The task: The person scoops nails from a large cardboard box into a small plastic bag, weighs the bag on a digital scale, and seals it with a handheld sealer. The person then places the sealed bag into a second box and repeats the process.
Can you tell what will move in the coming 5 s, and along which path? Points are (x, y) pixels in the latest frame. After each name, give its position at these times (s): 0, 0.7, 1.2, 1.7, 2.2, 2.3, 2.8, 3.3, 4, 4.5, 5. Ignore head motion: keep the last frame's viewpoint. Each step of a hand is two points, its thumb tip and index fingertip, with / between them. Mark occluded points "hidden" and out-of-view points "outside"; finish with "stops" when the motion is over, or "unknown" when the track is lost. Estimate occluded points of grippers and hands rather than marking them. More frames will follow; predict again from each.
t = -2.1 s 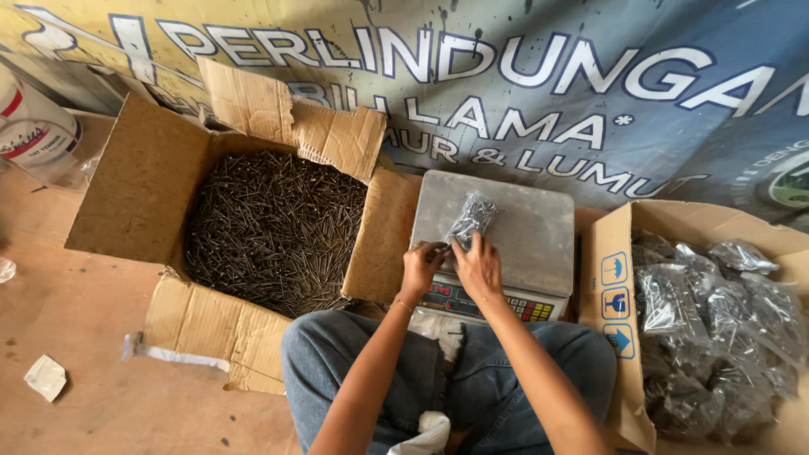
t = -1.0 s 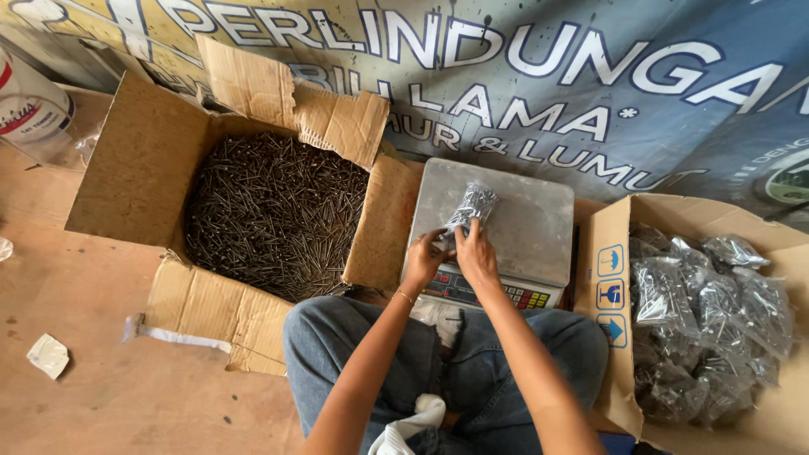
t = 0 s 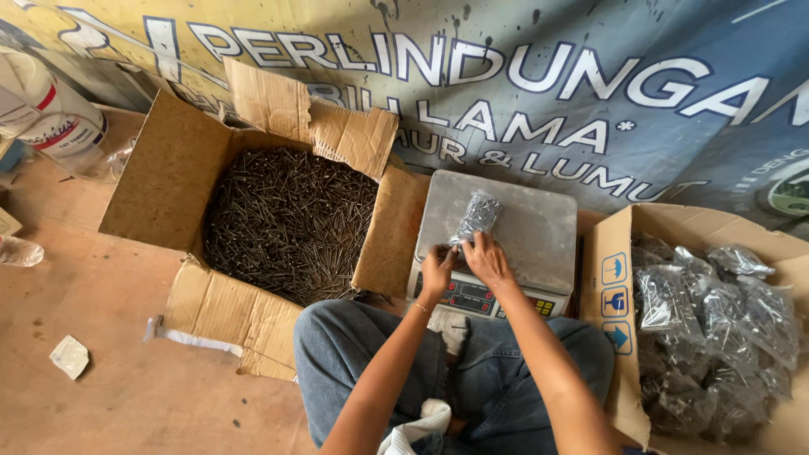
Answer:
left hand: (458, 246)/(453, 248) (436, 232)/(447, 240) (424, 237)/(438, 242) (422, 236)/(432, 242) (415, 250)/(427, 242) (414, 251)/(426, 242) (415, 254)/(430, 246) (423, 258)/(439, 248) (433, 254)/(454, 246) (436, 250)/(452, 245) (435, 247)/(445, 247)
right hand: (462, 244)/(468, 246) (465, 244)/(460, 237) (436, 255)/(439, 248) (431, 280)/(425, 263) (453, 251)/(450, 241) (467, 250)/(464, 242) (461, 241)/(464, 244) (465, 241)/(461, 233) (462, 235)/(467, 221) (456, 235)/(455, 229) (443, 244)/(445, 233)

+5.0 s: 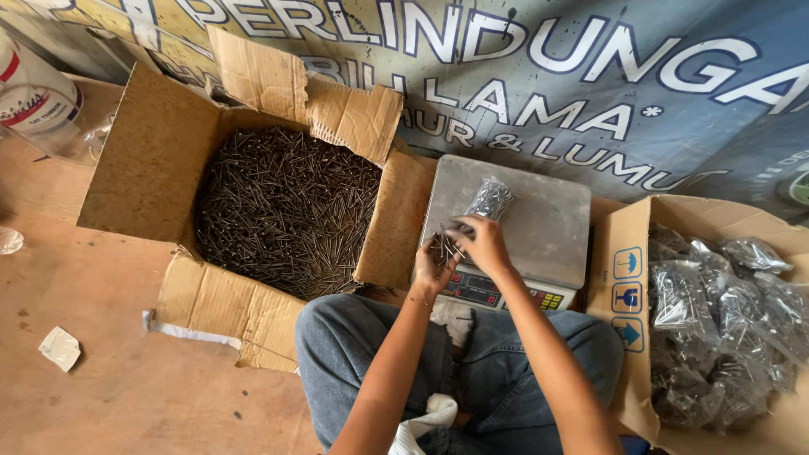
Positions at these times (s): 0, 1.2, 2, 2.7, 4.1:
small clear plastic bag of nails: (488, 203) (484, 208) (484, 208) (482, 207) (499, 223)
handful of loose nails: (441, 248) (438, 248) (364, 238) hidden hidden
left hand: (437, 235)/(447, 235) (429, 234)/(453, 225) (336, 239)/(333, 231) (452, 223)/(447, 198) (486, 191)/(490, 189)
right hand: (446, 235)/(448, 223) (493, 231)/(497, 226) (381, 219)/(375, 225) (466, 244)/(486, 239) (527, 217)/(513, 214)

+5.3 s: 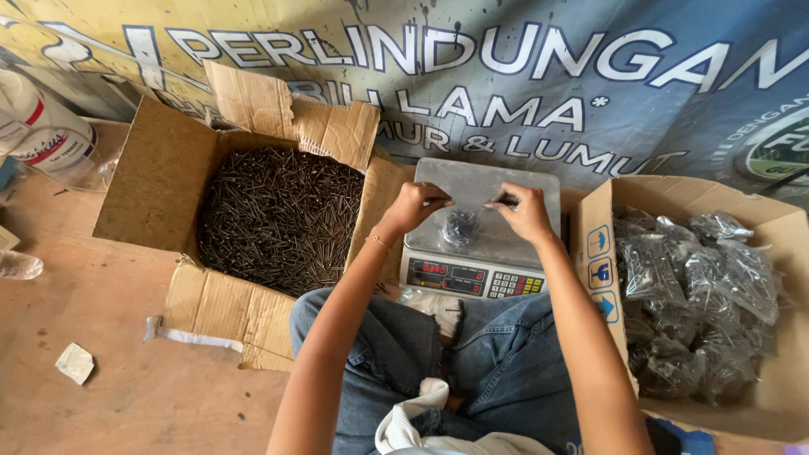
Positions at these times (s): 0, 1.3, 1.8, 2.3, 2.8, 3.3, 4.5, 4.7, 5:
left hand: (451, 203)/(449, 202) (449, 220)/(447, 210) (448, 211)/(446, 212) (443, 207)/(442, 203) (449, 220)/(446, 215) (443, 211)/(441, 206) (452, 219)/(448, 218) (451, 221)/(446, 220) (445, 223)/(441, 221)
right hand: (486, 206)/(491, 201) (481, 209)/(486, 209) (479, 212)/(480, 207) (474, 217)/(479, 213) (479, 213)/(482, 210) (471, 222)/(475, 213) (465, 342)/(481, 328) (479, 347)/(483, 348) (432, 324)/(420, 315)

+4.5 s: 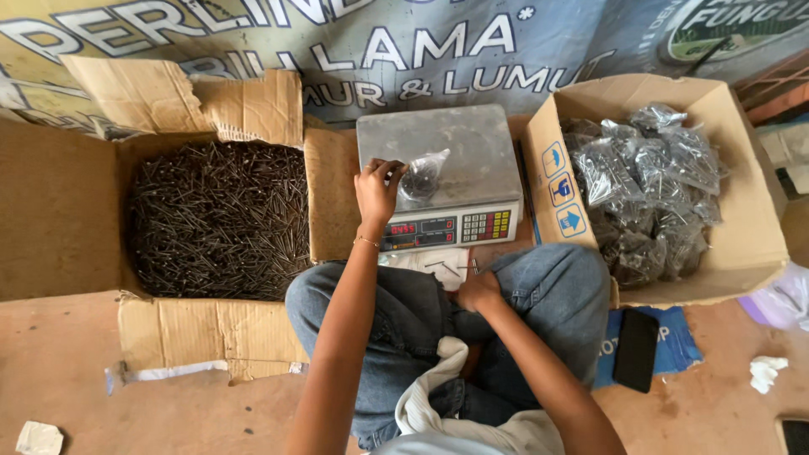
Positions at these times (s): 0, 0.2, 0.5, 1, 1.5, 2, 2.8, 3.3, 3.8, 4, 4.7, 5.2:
small clear plastic bag of nails: (421, 178) (420, 180) (416, 180) (419, 180) (423, 179) (419, 179) (408, 179) (406, 182) (403, 182) (406, 178) (409, 177) (415, 181)
pink stapler: hidden hidden hidden (399, 270) (456, 190) (443, 160) (419, 155) (414, 151) (415, 152) (420, 153) (444, 147) (458, 170)
left hand: (407, 167)/(402, 167) (406, 169)/(401, 170) (401, 173)/(396, 172) (402, 177)/(397, 176) (408, 175)/(405, 175) (412, 172)/(408, 172) (403, 167)/(400, 167) (407, 180)/(393, 154) (398, 168)/(397, 165) (398, 163)/(396, 163) (390, 164)/(390, 166) (404, 167)/(398, 152)
right hand: (450, 287)/(461, 270) (465, 288)/(468, 287) (414, 280)/(400, 274) (398, 264)/(398, 256) (463, 178)/(462, 170) (435, 148)/(455, 137) (411, 142)/(425, 128) (412, 130)/(416, 137) (405, 137)/(415, 134) (417, 131)/(422, 133) (436, 154)/(424, 147) (433, 157)/(437, 162)

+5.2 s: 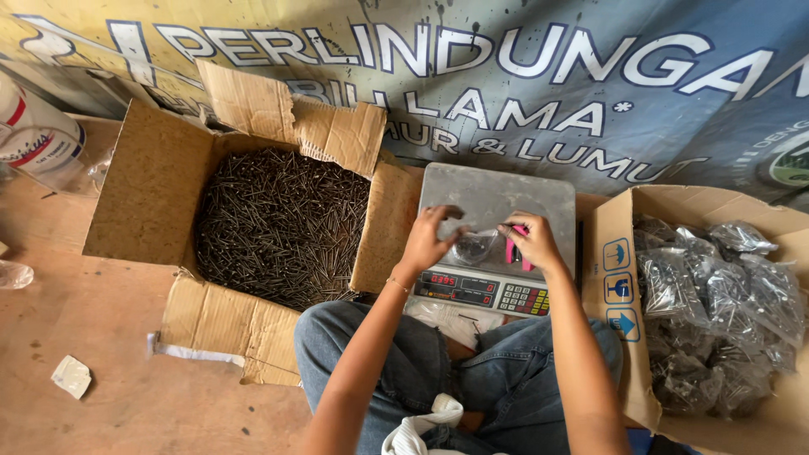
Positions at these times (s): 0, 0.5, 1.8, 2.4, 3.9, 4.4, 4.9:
small clear plastic bag of nails: (473, 245) (484, 244) (483, 236) (488, 236) (471, 232) stops
pink stapler: (518, 245) (516, 252) (517, 218) (512, 225) (508, 215) (530, 214) (449, 325)
left hand: (466, 230)/(464, 214) (487, 234)/(489, 228) (485, 226)/(481, 228) (484, 226)/(483, 226) (477, 250)/(457, 207) (474, 239)/(451, 213) (453, 217)/(456, 214)
right hand: (496, 226)/(498, 231) (495, 219)/(497, 229) (504, 211)/(543, 191) (498, 215)/(515, 203) (509, 200)/(524, 195) (524, 188)/(535, 174) (441, 319)/(447, 300)

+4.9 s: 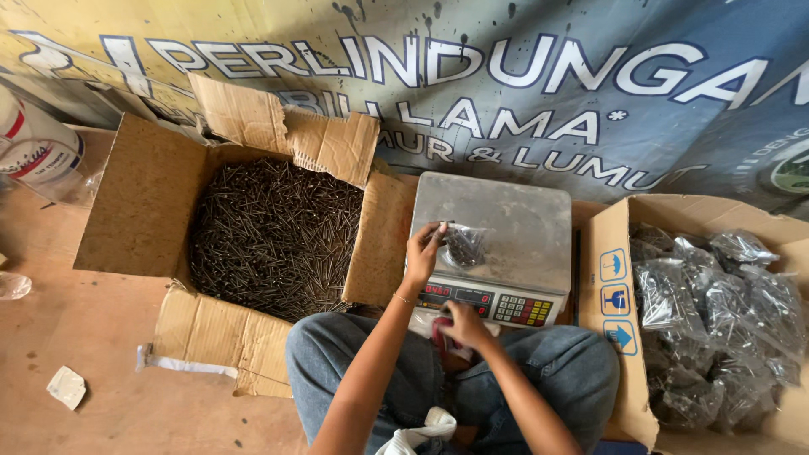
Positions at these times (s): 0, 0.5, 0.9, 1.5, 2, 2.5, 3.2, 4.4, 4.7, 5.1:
small clear plastic bag of nails: (464, 245) (464, 236) (465, 230) (477, 239) (477, 245) (473, 257) (575, 311) (703, 396) stops
left hand: (445, 226)/(448, 223) (456, 231)/(457, 234) (452, 255)/(446, 261) (463, 251)/(468, 252) (470, 284)/(472, 261) (485, 265)/(457, 254) (608, 343)/(579, 297) (674, 396)/(675, 358) (488, 326)/(487, 314) (423, 338)/(423, 330)
right hand: (436, 328)/(442, 308) (472, 267)/(485, 251) (473, 264)/(479, 262) (500, 245)/(501, 243) (478, 267)/(482, 242) (481, 269)/(491, 268) (589, 345)/(618, 327) (618, 382)/(669, 366) (480, 339)/(492, 315) (439, 349)/(449, 328)

